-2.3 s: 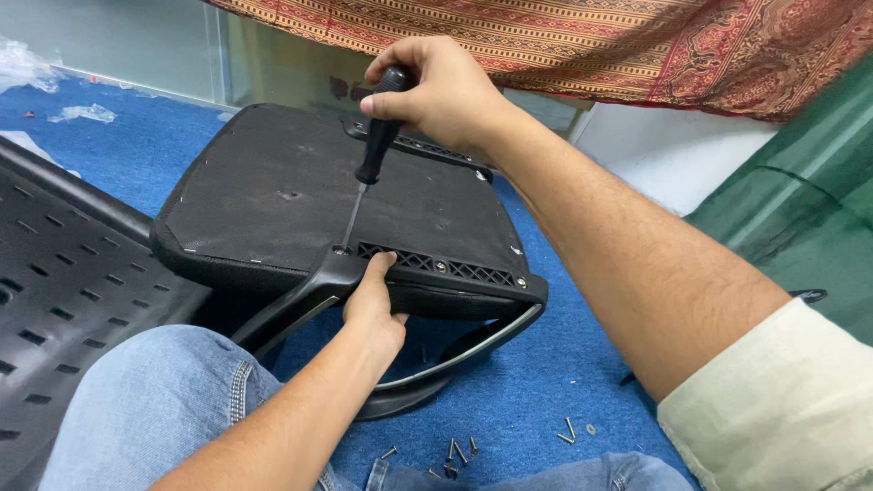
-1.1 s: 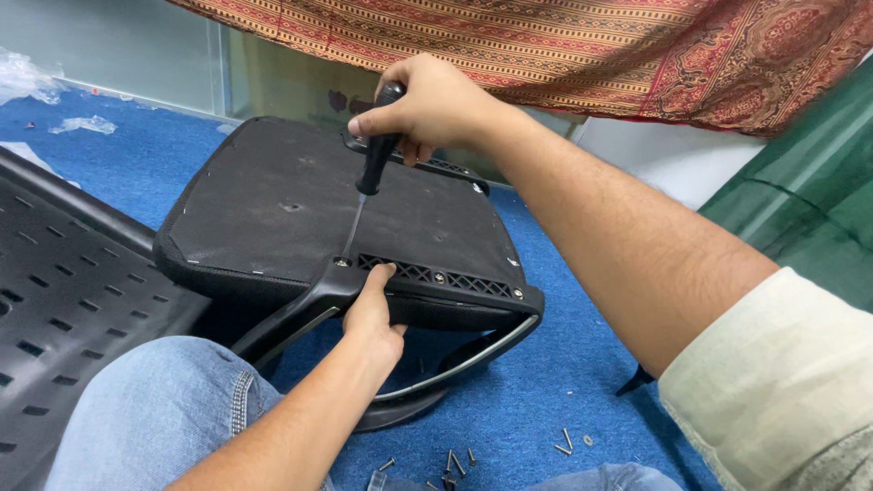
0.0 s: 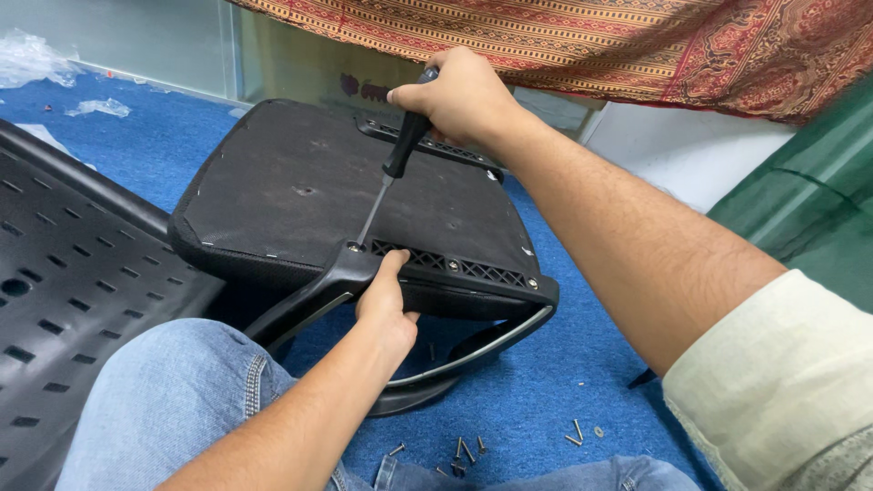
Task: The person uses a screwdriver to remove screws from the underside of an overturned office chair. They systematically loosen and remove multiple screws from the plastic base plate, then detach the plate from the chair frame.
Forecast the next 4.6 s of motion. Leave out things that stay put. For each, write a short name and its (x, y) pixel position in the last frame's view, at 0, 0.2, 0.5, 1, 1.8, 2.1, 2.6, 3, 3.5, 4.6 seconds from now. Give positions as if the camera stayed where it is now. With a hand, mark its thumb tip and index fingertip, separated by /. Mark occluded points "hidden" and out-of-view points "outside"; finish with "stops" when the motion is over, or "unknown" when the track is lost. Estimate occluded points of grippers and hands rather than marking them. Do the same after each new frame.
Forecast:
black-handled screwdriver: (400, 157) (401, 158) (402, 160) (393, 152) (385, 157) (375, 156) (370, 153) (375, 159) (368, 157) (386, 158)
right hand: (398, 99)/(424, 99) (402, 101)/(426, 107) (400, 101)/(428, 107) (383, 95)/(411, 96) (362, 94)/(383, 83) (371, 112)/(363, 91) (362, 106)/(357, 46) (344, 99)/(381, 97) (356, 115)/(373, 96) (371, 119)/(382, 100)

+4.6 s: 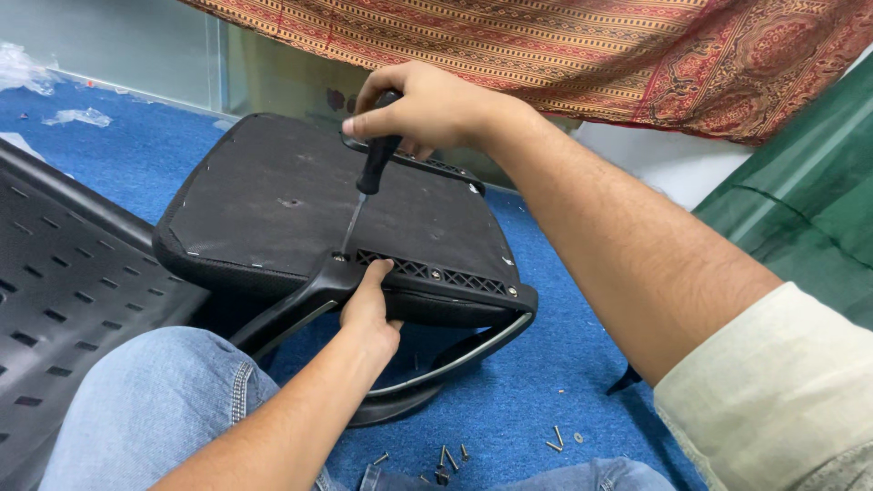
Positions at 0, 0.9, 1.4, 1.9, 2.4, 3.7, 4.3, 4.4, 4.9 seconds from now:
right hand: (358, 136)/(369, 118) (365, 144)/(396, 138) (399, 166)/(378, 145) (363, 124)/(382, 121) (352, 133)/(381, 106) (390, 168)/(367, 147) (350, 112)/(402, 115) (348, 114)/(398, 114) (372, 145)/(374, 131)

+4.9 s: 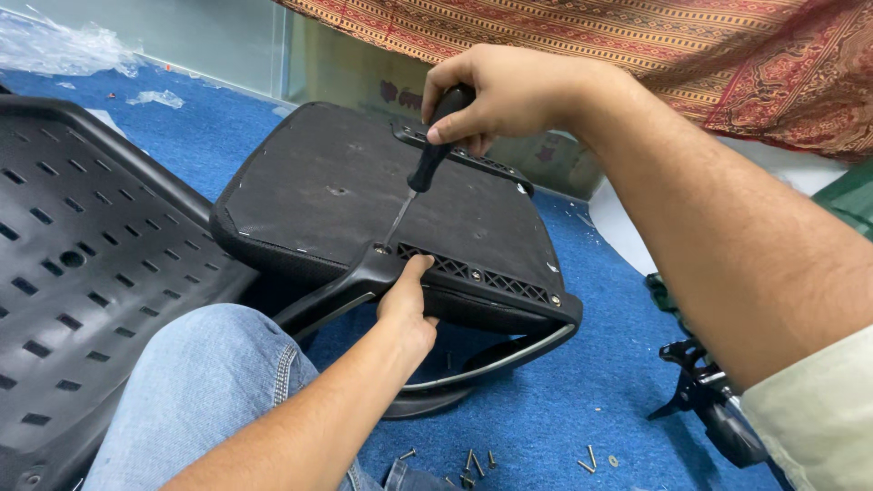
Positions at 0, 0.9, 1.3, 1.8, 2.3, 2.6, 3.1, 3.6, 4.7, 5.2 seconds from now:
right hand: (429, 141)/(431, 127) (416, 155)/(411, 129) (408, 117)/(425, 89) (421, 152)/(422, 134) (415, 137)/(410, 68) (409, 118)/(460, 126) (421, 148)/(395, 88) (428, 154)/(381, 42) (385, 135)/(424, 103) (426, 162)/(418, 105)

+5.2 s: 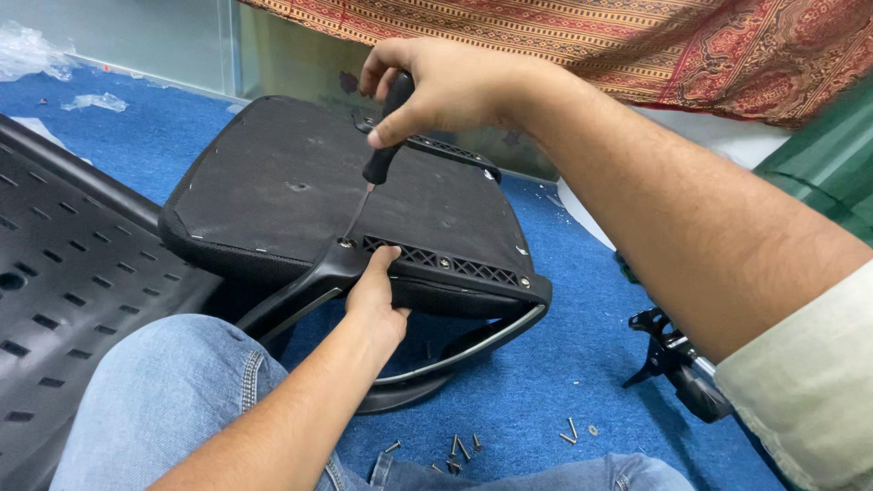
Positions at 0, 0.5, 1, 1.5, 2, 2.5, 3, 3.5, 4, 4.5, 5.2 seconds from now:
right hand: (381, 145)/(369, 86) (377, 123)/(372, 54) (376, 124)/(377, 61) (379, 109)/(382, 81) (395, 95)/(400, 76) (407, 98)/(405, 63) (406, 82)/(394, 55) (405, 84)/(395, 58) (405, 96)/(421, 56) (385, 87)/(405, 63) (392, 89)/(405, 64)

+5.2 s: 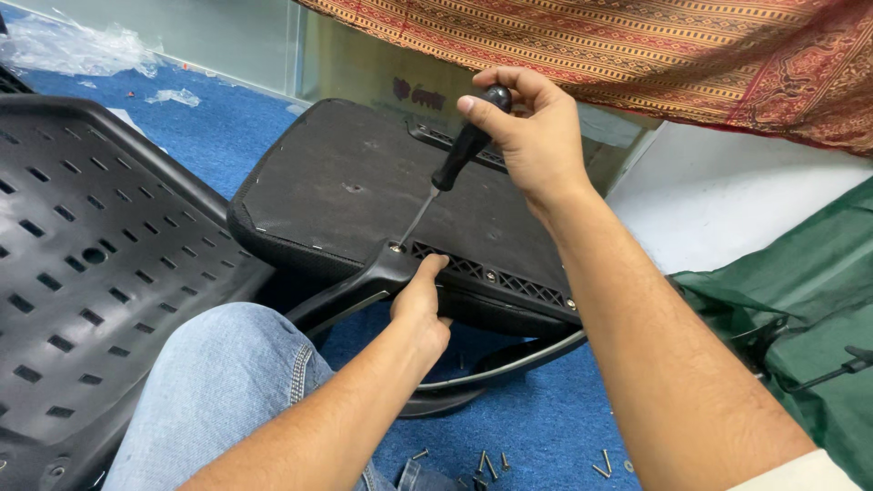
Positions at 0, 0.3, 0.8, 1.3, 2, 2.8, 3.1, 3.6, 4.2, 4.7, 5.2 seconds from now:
black-handled screwdriver: (450, 169) (452, 171) (454, 168) (460, 169) (464, 162) (449, 158) (428, 153) (439, 154) (431, 155) (432, 160) (447, 163)
right hand: (459, 102)/(473, 78) (494, 115)/(484, 82) (484, 114)/(498, 76) (475, 111)/(495, 86) (487, 97)/(513, 94) (461, 99)/(475, 93) (439, 103)/(434, 62) (433, 94)/(462, 88) (415, 92)/(437, 74) (427, 97)/(436, 76) (458, 97)/(464, 86)

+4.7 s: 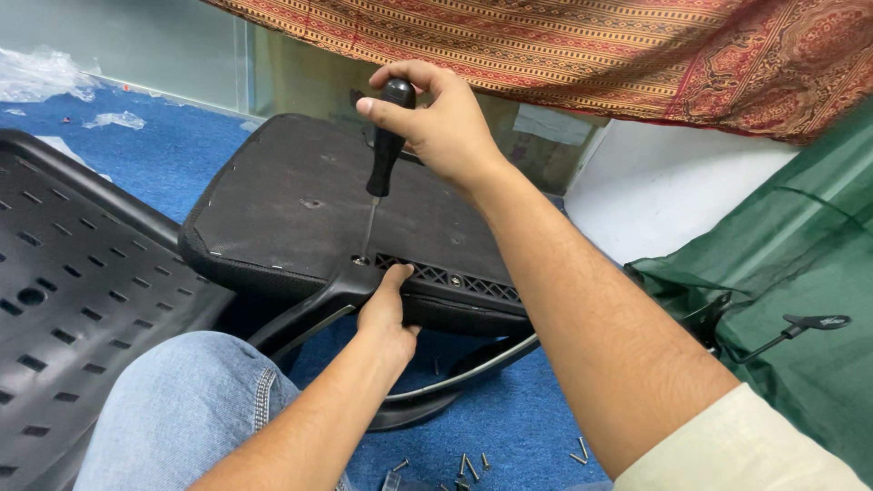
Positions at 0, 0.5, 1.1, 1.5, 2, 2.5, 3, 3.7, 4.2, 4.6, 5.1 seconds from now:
black-handled screwdriver: (381, 173) (397, 176) (412, 184) (405, 178) (405, 178) (411, 183) (414, 192) (453, 221) (455, 229) (442, 197) (412, 187)
right hand: (369, 112)/(376, 91) (400, 110)/(406, 100) (431, 131)/(436, 97) (427, 123)/(427, 92) (431, 124)/(429, 94) (415, 122)/(433, 97) (438, 153)/(427, 117) (495, 176)/(495, 192) (499, 183)/(497, 203) (470, 135)/(476, 153) (423, 124)/(449, 144)

